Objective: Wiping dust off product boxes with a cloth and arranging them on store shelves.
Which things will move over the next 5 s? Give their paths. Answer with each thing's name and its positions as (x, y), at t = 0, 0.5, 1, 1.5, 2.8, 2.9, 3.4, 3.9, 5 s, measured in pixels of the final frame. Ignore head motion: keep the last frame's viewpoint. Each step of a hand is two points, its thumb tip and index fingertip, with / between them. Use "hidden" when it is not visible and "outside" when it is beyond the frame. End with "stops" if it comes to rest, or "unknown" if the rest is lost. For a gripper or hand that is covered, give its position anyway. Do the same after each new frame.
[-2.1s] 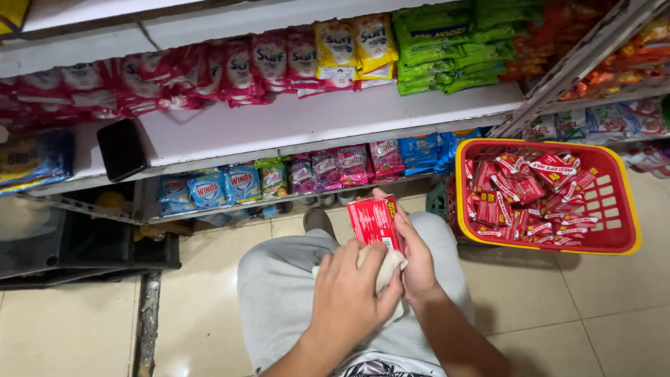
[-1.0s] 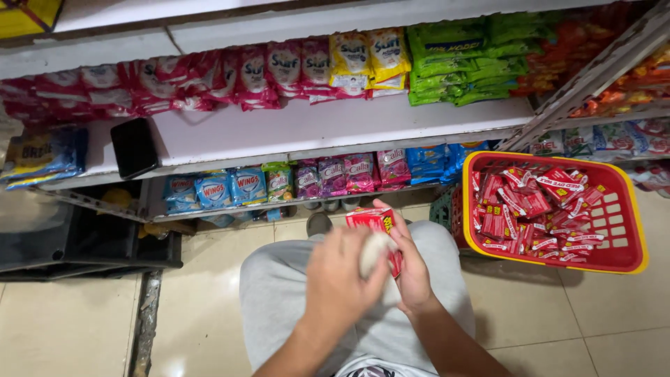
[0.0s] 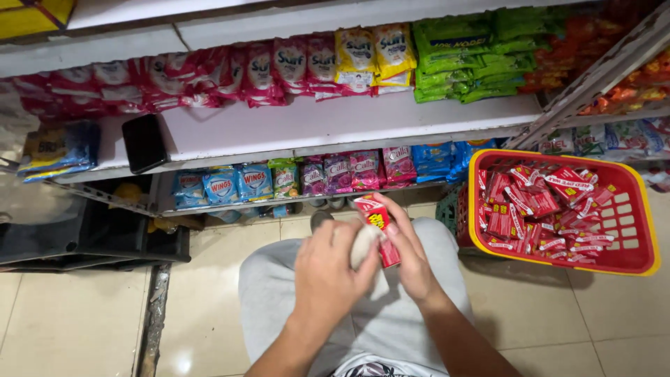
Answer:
white wiping cloth: (363, 245) (376, 251) (386, 265) (379, 270) (355, 249) (338, 240) (364, 250) (380, 271) (374, 266)
left hand: (373, 244)/(361, 223) (385, 254)/(376, 232) (399, 270)/(391, 247) (388, 270)/(381, 248) (363, 244)/(353, 225) (347, 231)/(331, 212) (375, 253)/(365, 230) (386, 270)/(376, 251) (386, 264)/(373, 243)
right hand: (390, 230)/(375, 197) (394, 222)/(395, 189) (396, 215)/(396, 186) (394, 213)/(392, 187) (381, 225)/(380, 189) (381, 243)/(382, 189) (385, 237)/(396, 180) (410, 219)/(394, 198) (417, 212)/(393, 206)

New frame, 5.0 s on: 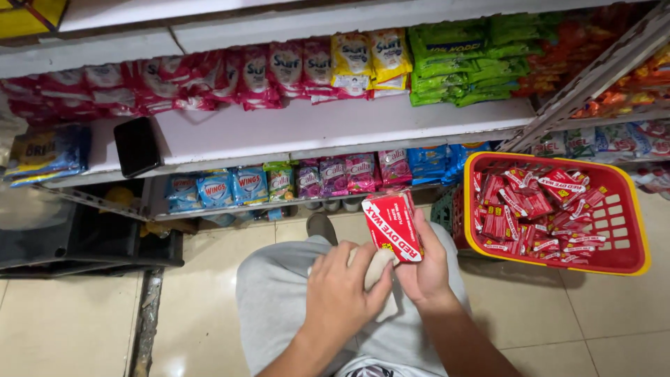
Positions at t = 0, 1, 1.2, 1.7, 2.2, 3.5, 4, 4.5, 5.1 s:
white wiping cloth: (377, 269) (364, 244) (387, 270) (370, 258) (354, 242) (375, 271) (364, 267) (355, 244) (351, 237)
red dye wax box: (393, 226) (383, 236) (378, 227) (381, 234) (376, 236) (384, 221) (386, 222) (379, 228) (377, 229)
left hand: (389, 268)/(376, 246) (375, 239)/(359, 221) (399, 271)/(388, 252) (378, 257)/(366, 242) (366, 237)/(351, 219) (385, 270)/(376, 248) (377, 268)/(366, 246) (364, 240)/(349, 226) (363, 230)/(347, 216)
right hand: (420, 216)/(397, 209) (396, 228)/(375, 206) (401, 220)/(380, 199) (407, 218)/(380, 203) (383, 237)/(383, 197) (391, 219)/(396, 188) (390, 225)/(404, 181) (383, 238)/(395, 193) (384, 231)/(389, 202)

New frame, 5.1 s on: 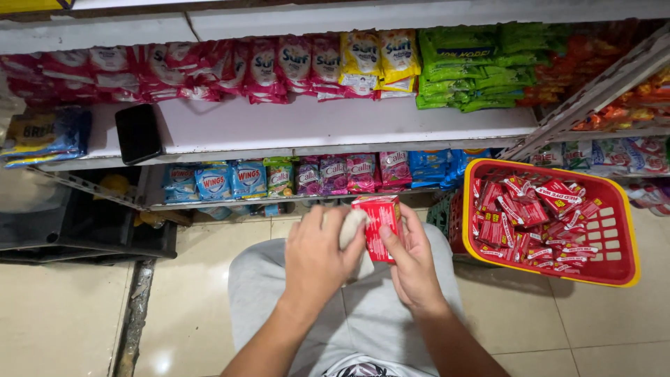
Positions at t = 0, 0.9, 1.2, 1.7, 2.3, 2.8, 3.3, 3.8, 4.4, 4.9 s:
white wiping cloth: (353, 232) (370, 252) (333, 265) (323, 278) (345, 266) (348, 261) (355, 252) (341, 250) (328, 252) (348, 232)
red dye wax box: (378, 226) (373, 224) (375, 244) (371, 279) (388, 265) (384, 235) (390, 236) (387, 242) (379, 250) (379, 230)
left hand: (365, 226)/(350, 212) (380, 252)/(371, 228) (349, 251)/(329, 219) (337, 270)/(321, 242) (358, 254)/(342, 231) (365, 248)/(349, 230) (369, 238)/(357, 218) (353, 238)/(341, 214) (338, 239)/(329, 221) (358, 221)/(340, 196)
right hand: (385, 229)/(391, 201) (388, 243)/(387, 205) (387, 278)/(386, 241) (373, 312)/(376, 262) (385, 294)/(387, 232) (379, 266)/(384, 207) (384, 266)/(395, 207) (376, 274)/(387, 214) (364, 288)/(369, 220) (367, 249)/(371, 200)

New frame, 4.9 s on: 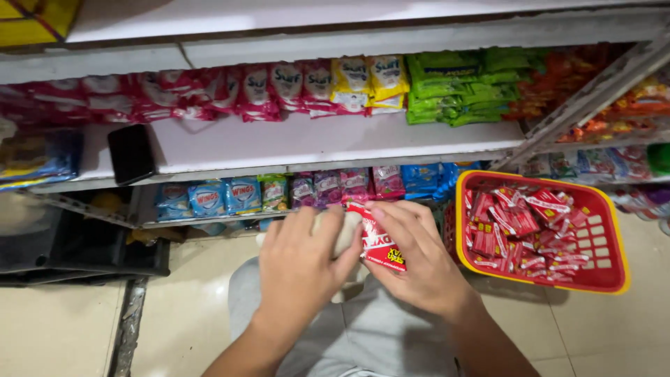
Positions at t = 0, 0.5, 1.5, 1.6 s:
white wiping cloth: (348, 243) (346, 254) (345, 254) (332, 240)
red dye wax box: (379, 240) (381, 224) (398, 223) (380, 222)
left hand: (358, 232)/(340, 206) (362, 242)/(346, 225) (357, 239)/(350, 225) (340, 222)/(322, 210)
right hand: (367, 259)/(370, 210) (372, 241)/(392, 194) (392, 248)/(408, 192) (401, 242)/(387, 201)

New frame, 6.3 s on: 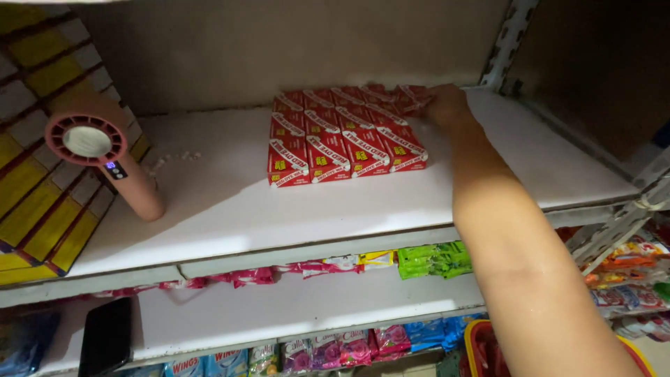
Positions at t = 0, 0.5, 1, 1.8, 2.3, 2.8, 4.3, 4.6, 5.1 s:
red dye wax box: (415, 98) (404, 99) (408, 118) hidden hidden hidden hidden hidden hidden
right hand: (422, 111)/(420, 97) (421, 103)/(417, 88) (579, 302)/(575, 288) outside outside outside outside outside outside

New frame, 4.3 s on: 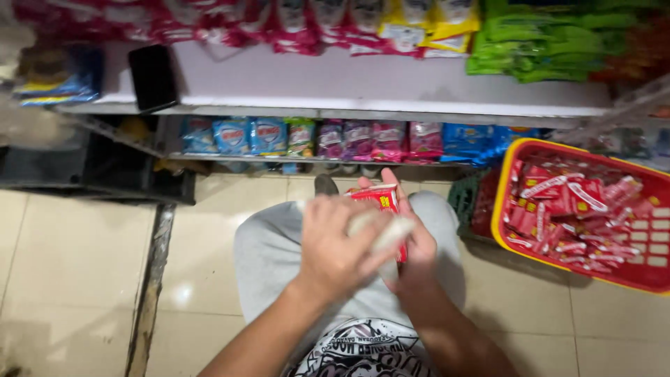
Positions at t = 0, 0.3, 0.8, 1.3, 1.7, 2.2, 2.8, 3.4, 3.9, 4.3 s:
white wiping cloth: (381, 232) (366, 247) (389, 238) (361, 250) (388, 263) (398, 253) (375, 221) (391, 244) (410, 257) (366, 244)
red dye wax box: (381, 213) (387, 217) (417, 236) (398, 240) (414, 260) (430, 256) (404, 216) (409, 205) (417, 211) (387, 217)
left hand: (400, 238)/(389, 215) (388, 256)/(376, 229) (415, 245)/(402, 220) (386, 256)/(374, 237) (417, 264)/(409, 243) (421, 256)/(408, 230) (394, 226)/(383, 202) (408, 250)/(400, 225) (426, 262)/(418, 237) (380, 242)/(369, 217)
right hand: (402, 210)/(386, 174) (415, 201)/(398, 166) (443, 221)/(428, 187) (430, 227)/(413, 189) (438, 244)/(423, 205) (457, 242)/(441, 195) (425, 202)/(405, 167) (440, 188)/(413, 154) (444, 198)/(416, 163) (413, 202)/(385, 168)

